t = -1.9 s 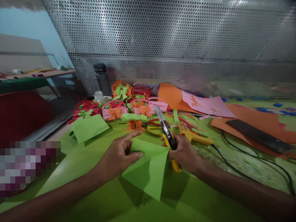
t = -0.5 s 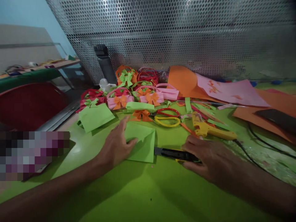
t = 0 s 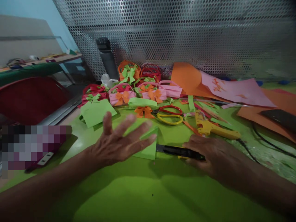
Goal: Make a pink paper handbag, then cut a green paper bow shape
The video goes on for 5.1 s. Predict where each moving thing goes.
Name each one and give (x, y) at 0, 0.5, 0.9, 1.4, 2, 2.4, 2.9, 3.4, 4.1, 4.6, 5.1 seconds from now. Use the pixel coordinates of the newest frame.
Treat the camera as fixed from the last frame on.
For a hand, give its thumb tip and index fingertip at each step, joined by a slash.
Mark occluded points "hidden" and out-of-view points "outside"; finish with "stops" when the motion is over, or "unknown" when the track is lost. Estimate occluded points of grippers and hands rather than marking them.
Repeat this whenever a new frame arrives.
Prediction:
yellow and black utility knife: (180, 152) (181, 153) (179, 158) (180, 159) (183, 160) (182, 160) (182, 159) (180, 161) (175, 163) (173, 166) (166, 166)
left hand: (137, 139)/(150, 139) (138, 141)/(150, 139) (141, 142)/(150, 140) (142, 143)/(150, 140) (143, 143)/(150, 140) (143, 143)/(150, 141) (144, 146)/(150, 140) (143, 145)/(150, 140) (144, 145)/(150, 141) stops
right hand: (190, 159)/(184, 154) (191, 158)/(179, 148) (190, 161)/(177, 153) (194, 162)/(180, 154) (195, 163)/(183, 154) (193, 163)/(181, 153) (195, 161)/(182, 153) (190, 165)/(177, 155) (185, 169)/(176, 162) (183, 172)/(176, 166) (173, 171)/(166, 162)

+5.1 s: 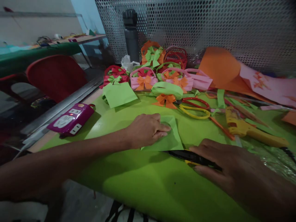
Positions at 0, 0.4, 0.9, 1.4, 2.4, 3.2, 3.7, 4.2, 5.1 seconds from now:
folded green paper: (164, 136) (165, 136) (165, 136) (165, 136) (163, 137) (161, 137) (168, 133) (175, 141) (173, 144)
yellow and black utility knife: (191, 158) (189, 157) (185, 159) (180, 159) (196, 118) (207, 127) stops
right hand: (197, 165)/(187, 154) (193, 164)/(184, 154) (189, 166)/(183, 160) (182, 167)/(175, 159) (190, 134)/(190, 132) (186, 152)/(174, 144) (186, 140)/(185, 148) (191, 151)/(192, 158) (185, 144)/(192, 151)

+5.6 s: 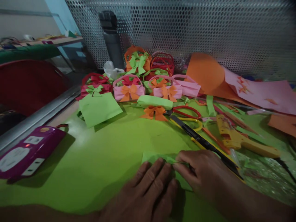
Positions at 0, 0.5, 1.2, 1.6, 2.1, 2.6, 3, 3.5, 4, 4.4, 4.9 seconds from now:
left hand: (170, 219)/(177, 184) (169, 214)/(176, 184) (168, 208)/(175, 183) (166, 201)/(172, 181) (164, 207)/(177, 182) outside/(170, 180) (131, 217)/(137, 172) outside/(165, 177) outside/(169, 186) outside/(173, 189) outside/(155, 182)
right hand: (176, 164)/(185, 174) (177, 162)/(187, 174) (177, 162)/(186, 174) (185, 163)/(193, 172) (193, 169)/(188, 171) outside/(178, 181) outside/(180, 183) outside/(169, 185) outside/(184, 193) outside/(186, 191) outside/(181, 191)

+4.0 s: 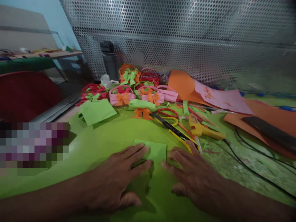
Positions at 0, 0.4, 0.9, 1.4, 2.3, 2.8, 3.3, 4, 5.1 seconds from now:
folded green paper: (152, 151) (152, 151) (150, 151) (151, 151) (154, 142) (166, 151) (160, 137) (161, 136) (164, 142)
left hand: (137, 206)/(151, 163) (141, 209)/(153, 163) (129, 190)/(141, 163) (138, 163)/(141, 152) (147, 148)/(151, 146) (152, 140)/(160, 132) (160, 121)/(161, 130) (163, 130)/(156, 141) (172, 146)/(178, 143)
right hand: (167, 188)/(162, 168) (169, 183)/(162, 165) (166, 185)/(160, 167) (170, 169)/(167, 171) (168, 156)/(164, 151) (167, 133)/(167, 120) (177, 133)/(173, 119) (164, 152)/(158, 149) (167, 138)/(170, 144)

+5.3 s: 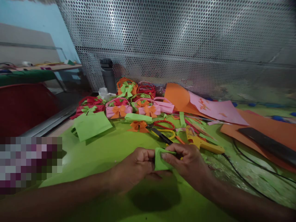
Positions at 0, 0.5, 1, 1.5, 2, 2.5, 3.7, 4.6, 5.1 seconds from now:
folded green paper: (161, 160) (162, 161) (161, 161) (159, 159) (160, 153) (161, 148) (162, 156) (162, 154) (160, 155)
left hand: (170, 166)/(176, 162) (169, 168)/(176, 165) (164, 154)/(163, 168) (164, 154)/(162, 169) (163, 157)/(164, 159) (157, 150)/(155, 156) (158, 154)/(154, 158) (162, 154)/(157, 166) (160, 150)/(154, 160)
right hand: (165, 155)/(167, 162) (164, 155)/(167, 162) (163, 155)/(167, 163) (165, 153)/(167, 151) (167, 150)/(169, 159) (168, 148)/(172, 157) (168, 156)/(171, 164) (165, 148)/(172, 156) (164, 151)/(170, 159)

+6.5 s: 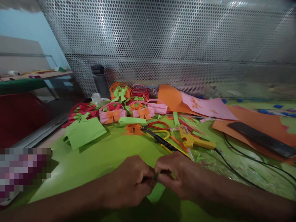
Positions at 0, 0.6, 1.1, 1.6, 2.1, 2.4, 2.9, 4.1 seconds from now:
folded green paper: (156, 190) (156, 198) (156, 187) (155, 171) (151, 169) (147, 178) (149, 182) (149, 175)
left hand: (151, 181)/(141, 189) (140, 193)/(134, 196) (148, 186)/(135, 189) (154, 166)/(139, 176) (151, 169)/(137, 181) (146, 170)/(131, 185) (144, 164)/(140, 173) (137, 200)/(146, 181)
right hand: (161, 176)/(166, 183) (168, 188)/(172, 196) (164, 179)/(164, 188) (157, 164)/(166, 170) (159, 161)/(162, 166) (155, 167)/(160, 174) (159, 168)/(160, 173) (157, 186)/(152, 177)

